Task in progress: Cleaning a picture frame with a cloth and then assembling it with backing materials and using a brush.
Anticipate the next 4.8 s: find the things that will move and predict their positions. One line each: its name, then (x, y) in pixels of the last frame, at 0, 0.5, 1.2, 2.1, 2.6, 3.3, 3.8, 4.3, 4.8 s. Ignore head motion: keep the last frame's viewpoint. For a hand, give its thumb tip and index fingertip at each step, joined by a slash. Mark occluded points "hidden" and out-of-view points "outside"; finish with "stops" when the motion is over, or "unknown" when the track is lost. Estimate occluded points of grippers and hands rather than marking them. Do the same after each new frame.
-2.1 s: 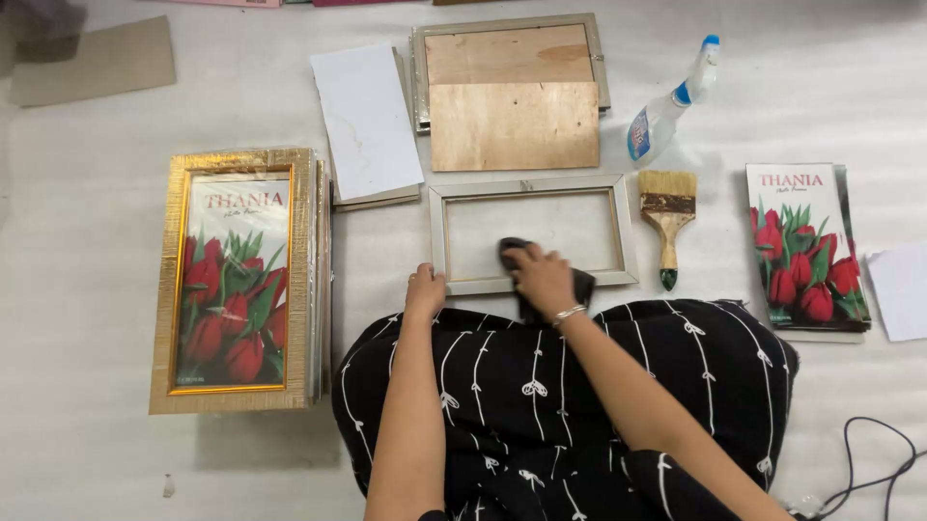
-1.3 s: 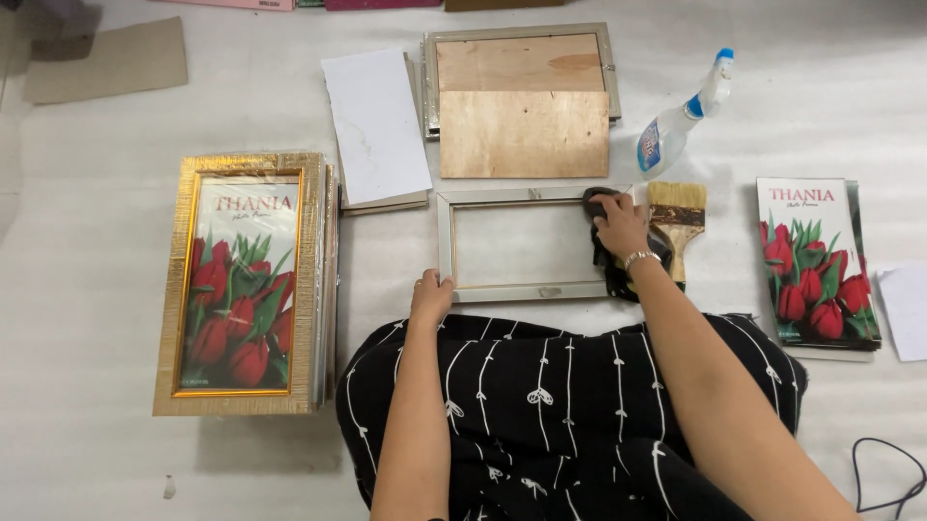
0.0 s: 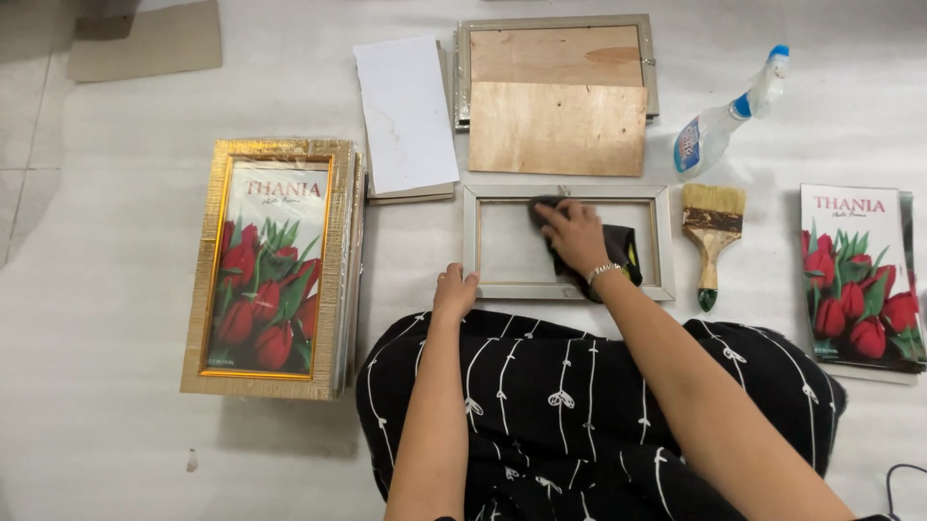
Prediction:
black and yellow cloth: (591, 247) (554, 281) (550, 288) (550, 284) (531, 242) (618, 265) (505, 282) (512, 288) (502, 267)
left hand: (476, 275)/(461, 272) (475, 276)/(460, 273) (477, 275)/(462, 273) (477, 275)/(462, 272) (474, 272)/(460, 268) (475, 274)/(459, 270) (469, 261)/(456, 241) (494, 260)/(495, 247) (514, 235)/(494, 226)
right hand: (543, 231)/(536, 206) (502, 287)/(491, 271) (496, 291)/(484, 272) (501, 284)/(491, 279) (488, 220)/(484, 200) (602, 226)/(621, 208) (487, 256)/(487, 233) (643, 283)/(645, 267) (636, 274)/(654, 248)

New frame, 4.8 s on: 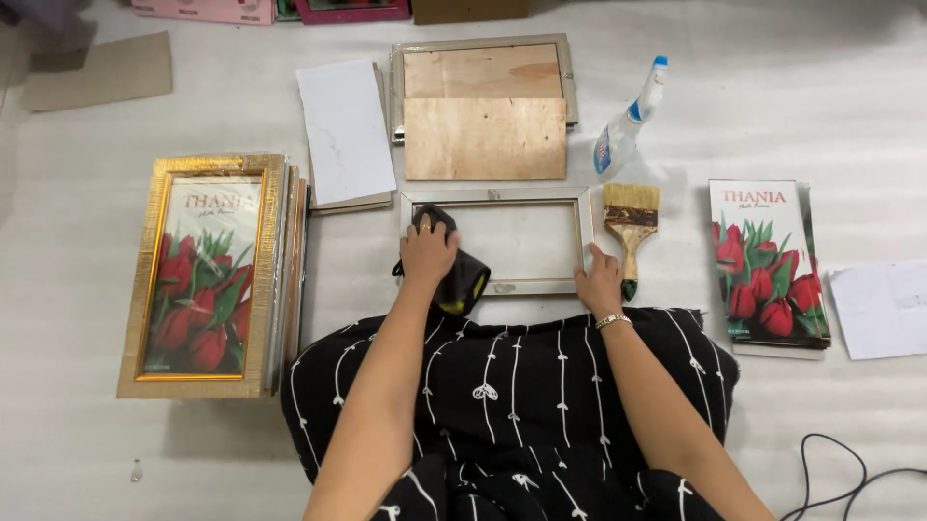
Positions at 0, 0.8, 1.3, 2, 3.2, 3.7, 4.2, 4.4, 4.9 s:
black and yellow cloth: (448, 266) (463, 248) (484, 297) (502, 284) (539, 250) (537, 286) (552, 246) (550, 263) (512, 291)
left hand: (456, 235)/(440, 229) (456, 235)/(463, 205) (477, 294)/(491, 269) (530, 293)/(535, 267) (555, 240)/(563, 213) (556, 282)/(568, 265) (573, 229)/(578, 205) (568, 252)/(579, 229) (525, 284)/(534, 281)
right hand: (575, 270)/(591, 245) (577, 264)/(600, 243) (584, 259)/(597, 244) (576, 256)/(593, 240) (585, 254)/(596, 238) (591, 244)/(593, 239) (593, 238)/(597, 240) stops

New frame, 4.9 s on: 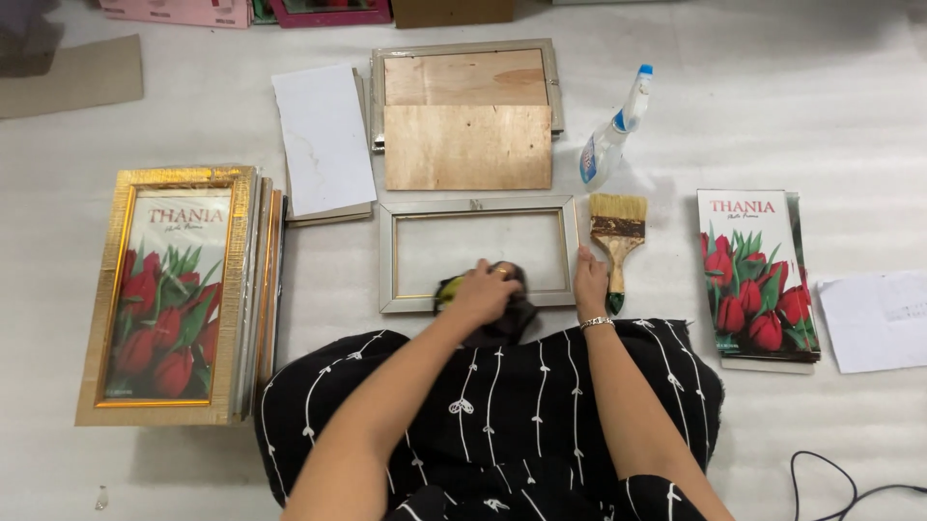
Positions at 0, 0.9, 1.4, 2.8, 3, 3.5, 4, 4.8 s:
black and yellow cloth: (491, 302) (518, 288) (436, 287) (441, 263) (490, 259) (530, 266) (428, 268) (492, 292)
left hand: (505, 295)/(514, 292) (545, 280)/(552, 274) (444, 272)/(446, 242) (436, 240)/(416, 221) (486, 240)/(469, 217) (534, 252)/(544, 228) (422, 255)/(409, 228) (493, 283)/(502, 253)

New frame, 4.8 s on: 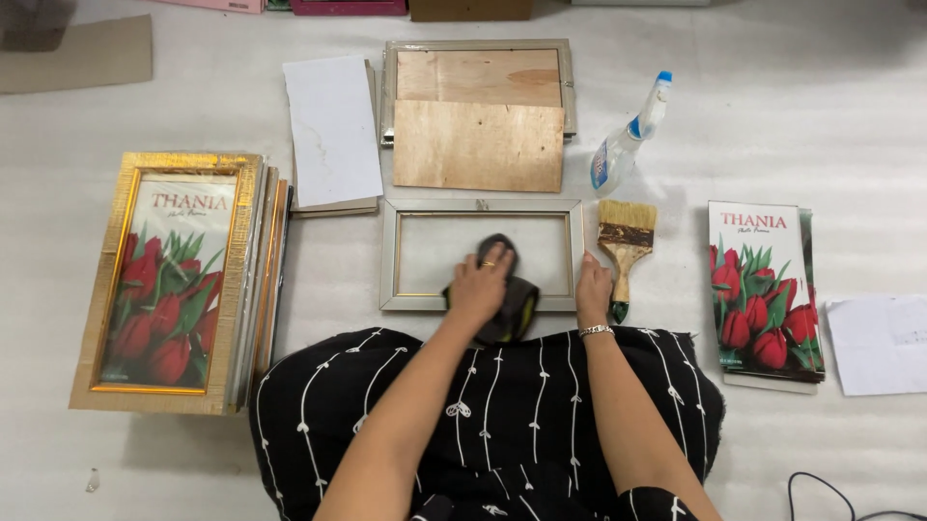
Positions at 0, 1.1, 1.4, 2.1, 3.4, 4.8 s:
black and yellow cloth: (497, 292) (511, 298) (409, 294) (526, 291) (457, 299) (506, 304)
left hand: (498, 283)/(508, 254) (531, 299)/(538, 271) (415, 291)/(431, 261) (554, 291)/(565, 275) (491, 285)/(499, 284) (513, 301)/(533, 285)

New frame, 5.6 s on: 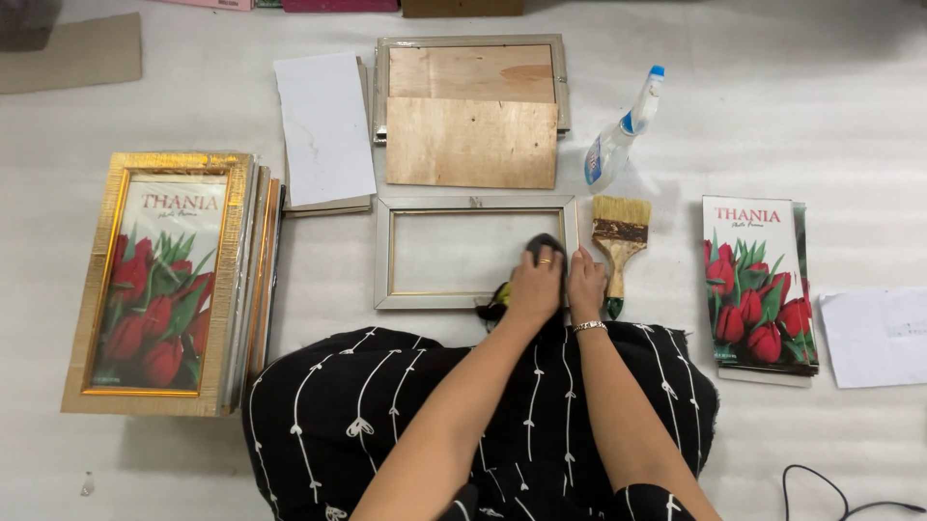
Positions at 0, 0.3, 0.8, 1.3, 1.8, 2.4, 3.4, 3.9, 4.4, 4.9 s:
black and yellow cloth: (526, 287) (500, 283) (449, 272) (529, 279) (432, 263) (543, 261) (514, 256) (544, 258) (434, 262) (506, 276)
left hand: (550, 276)/(558, 254) (500, 260)/(508, 236) (440, 245)/(433, 222) (537, 257)/(545, 233) (421, 234)/(414, 214) (559, 240)/(564, 214) (505, 223)/(498, 207) (557, 240)/(561, 214) (434, 241)/(425, 214) (510, 250)/(509, 229)

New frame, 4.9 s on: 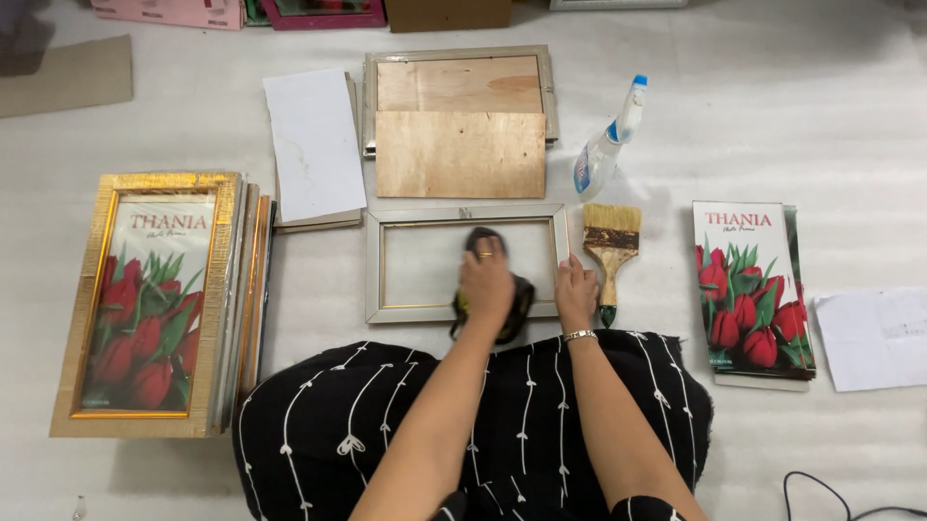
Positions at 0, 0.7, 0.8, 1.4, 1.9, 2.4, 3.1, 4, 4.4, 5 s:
black and yellow cloth: (492, 289) (417, 298) (408, 300) (517, 302) (394, 315) (395, 305) (432, 306) (473, 295) (492, 281) (510, 272)
left hand: (495, 263)/(494, 242) (418, 285)/(417, 251) (408, 285)/(403, 254) (539, 298)/(554, 273) (386, 303)/(408, 285) (397, 285)/(406, 258) (451, 298)/(468, 274) (498, 279)/(510, 255) (509, 258)/(513, 232) (537, 253)/(543, 226)

